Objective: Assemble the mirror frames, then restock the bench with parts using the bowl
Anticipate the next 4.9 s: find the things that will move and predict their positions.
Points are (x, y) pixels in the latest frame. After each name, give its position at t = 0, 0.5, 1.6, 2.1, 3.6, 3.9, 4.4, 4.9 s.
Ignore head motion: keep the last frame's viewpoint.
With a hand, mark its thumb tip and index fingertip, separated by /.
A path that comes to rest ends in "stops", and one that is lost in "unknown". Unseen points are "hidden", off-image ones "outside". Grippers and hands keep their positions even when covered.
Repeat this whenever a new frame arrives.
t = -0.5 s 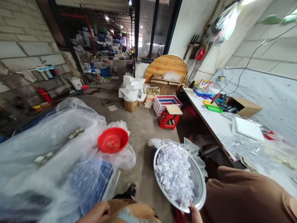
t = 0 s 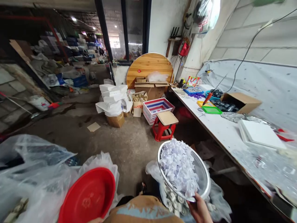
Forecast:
stainless steel bowl: hidden (175, 122) (198, 91) (203, 88) (215, 95) (214, 93) (213, 91) (213, 88)
heap of white plastic parts: hidden (172, 119) (197, 90) (202, 87) (213, 93) (212, 90) (211, 89) (212, 86)

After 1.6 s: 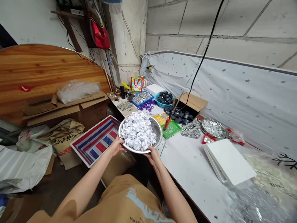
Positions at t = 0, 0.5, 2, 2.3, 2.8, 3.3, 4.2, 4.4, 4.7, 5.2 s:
stainless steel bowl: (140, 133) (148, 112) (167, 114) (164, 110) (162, 107) (161, 103) (157, 96) (157, 96) (158, 96) (156, 99)
heap of white plastic parts: (138, 131) (147, 121) (172, 134) (170, 130) (167, 126) (166, 122) (162, 119) (161, 118) (151, 116) (151, 116)
left hand: (125, 142)/(124, 135) (138, 115)/(136, 113) (146, 119)/(149, 119) (146, 117)/(148, 116) (149, 112)/(152, 110) (148, 105)/(150, 105) (154, 106)/(156, 106) (154, 103)/(156, 102) (152, 98)/(154, 100) (150, 98)/(150, 101)
right hand: (147, 147)/(147, 146) (154, 121)/(155, 122) (169, 115)/(173, 118) (167, 110)/(171, 113) (165, 107)/(168, 110) (166, 102)/(167, 104) (161, 96)/(161, 96) (159, 95)/(159, 96) (154, 93)/(155, 95) (158, 103)/(160, 104)

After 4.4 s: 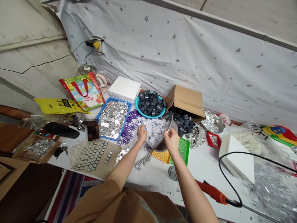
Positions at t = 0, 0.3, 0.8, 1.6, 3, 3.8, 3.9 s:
stainless steel bowl: (160, 133) (162, 132) (153, 128) (155, 118) (234, 148) stops
heap of white plastic parts: (154, 131) (139, 133) stops
left hand: (147, 130)/(148, 126) (153, 140)/(155, 137) (141, 131)/(141, 132) (152, 130)/(152, 126) (175, 131)/(173, 129) (166, 136)/(168, 132) (166, 141)/(167, 136)
right hand: (165, 130)/(168, 135) (153, 130)/(155, 133) (162, 139)/(163, 135) (158, 151)/(172, 138) (215, 161)/(221, 162) stops

